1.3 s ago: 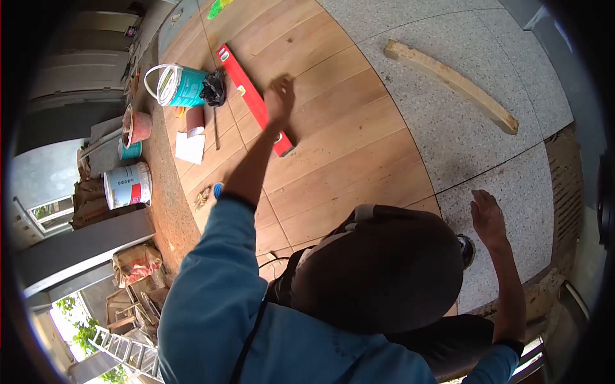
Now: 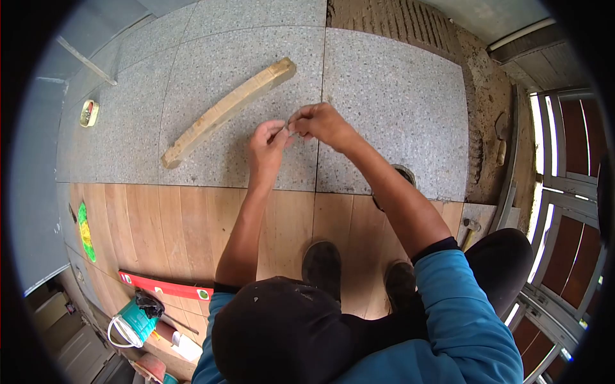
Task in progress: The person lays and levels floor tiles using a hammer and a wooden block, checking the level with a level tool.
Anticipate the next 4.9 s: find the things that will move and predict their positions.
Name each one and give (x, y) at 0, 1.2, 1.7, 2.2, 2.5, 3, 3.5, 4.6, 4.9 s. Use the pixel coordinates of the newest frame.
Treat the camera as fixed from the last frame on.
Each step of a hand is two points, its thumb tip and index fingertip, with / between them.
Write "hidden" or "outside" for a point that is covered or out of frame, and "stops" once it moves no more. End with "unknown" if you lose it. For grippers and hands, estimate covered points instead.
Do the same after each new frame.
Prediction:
small white tile spacer: (287, 128) (326, 47) (324, 46) (324, 48) (325, 48) hidden hidden hidden hidden
left hand: (284, 131)/(282, 123) (336, 176)/(329, 155) unknown
right hand: (292, 128)/(292, 129) (325, 45)/(327, 49) (323, 45)/(326, 49) (323, 47)/(328, 50) (328, 44)/(334, 49) (327, 47)/(333, 45) (333, 43)/(334, 41) (273, 101)/(264, 91) (218, 201)/(215, 197)

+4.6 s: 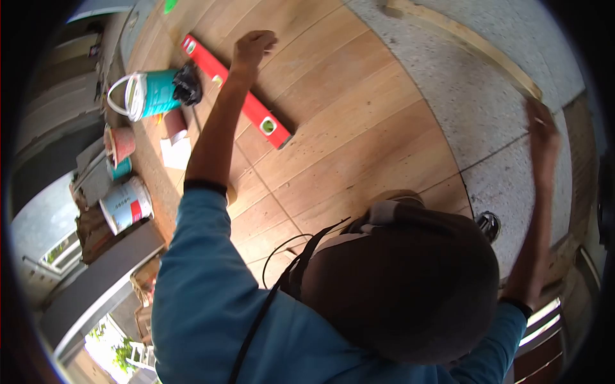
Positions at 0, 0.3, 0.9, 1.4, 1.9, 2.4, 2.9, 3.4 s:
red spirit level: (240, 94) (240, 94) (240, 94) (204, 107) (262, 80) (271, 64) stops
left hand: (271, 34)/(273, 34) (413, 69)/(419, 71) (274, 95)/(233, 89) (213, 136)/(209, 123) (278, 105)/(258, 92) (279, 168)/(253, 153) (295, 215)/(259, 180) (296, 216)/(259, 181)
right hand: (530, 110)/(531, 96) (444, 101)/(443, 93) (387, 124)/(392, 122) (389, 128)/(393, 128) (392, 128)/(396, 127) (382, 128)/(385, 128) (403, 126)/(408, 123) (484, 153)/(488, 153)

